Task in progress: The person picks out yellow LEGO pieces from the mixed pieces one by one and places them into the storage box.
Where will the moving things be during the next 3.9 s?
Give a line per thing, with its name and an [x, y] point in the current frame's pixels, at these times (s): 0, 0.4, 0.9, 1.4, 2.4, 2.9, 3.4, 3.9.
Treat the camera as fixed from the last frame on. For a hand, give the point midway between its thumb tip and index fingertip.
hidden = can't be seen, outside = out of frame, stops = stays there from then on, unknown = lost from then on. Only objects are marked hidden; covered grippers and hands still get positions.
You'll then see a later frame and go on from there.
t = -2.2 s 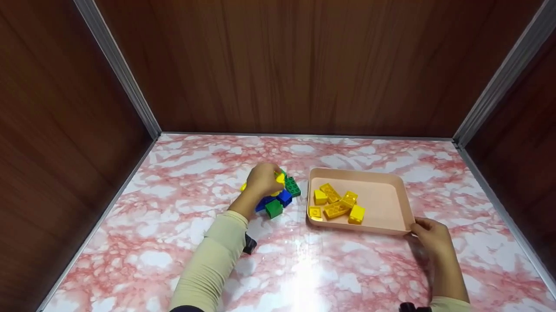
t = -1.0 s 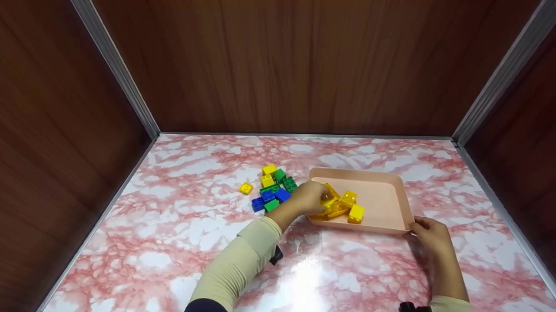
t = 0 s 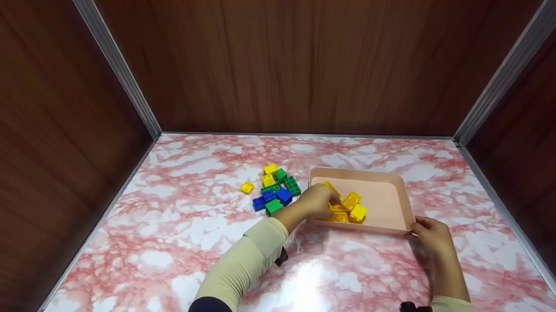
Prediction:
left hand: [338, 206] [334, 203] [312, 187] [286, 186] [258, 182] stops

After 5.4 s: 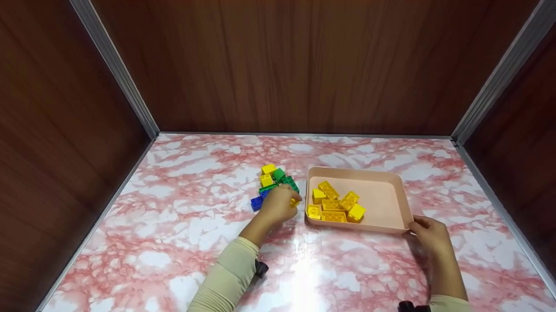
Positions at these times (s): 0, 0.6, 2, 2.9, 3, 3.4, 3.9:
flat square yellow LEGO piece: [294, 202] [317, 208] stops
left hand: [303, 201] [323, 208] [297, 193] [271, 175] stops

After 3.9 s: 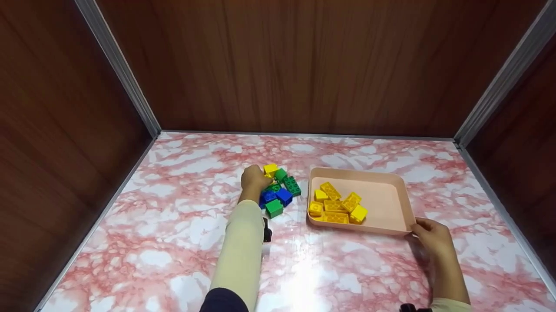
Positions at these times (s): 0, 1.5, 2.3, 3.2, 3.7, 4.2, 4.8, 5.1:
square yellow LEGO brick: [269, 179] [270, 178] [309, 197] [318, 209] [320, 213] stops
left hand: [272, 176] [278, 174] [317, 195] [324, 207] [321, 206] [307, 196] [286, 183] [282, 174]

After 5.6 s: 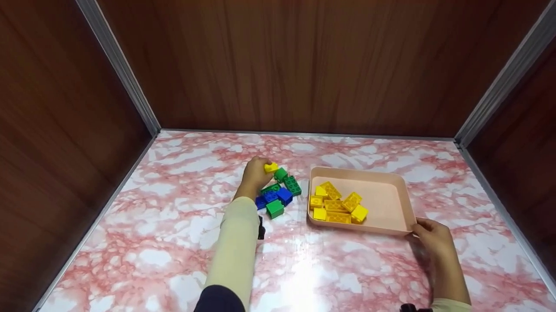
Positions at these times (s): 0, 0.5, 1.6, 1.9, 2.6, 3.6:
square yellow LEGO brick: [271, 168] [273, 169] [274, 170] [285, 176] [305, 187] [328, 197]
left hand: [276, 165] [279, 168] [278, 170] [288, 177] [309, 189] [330, 197]

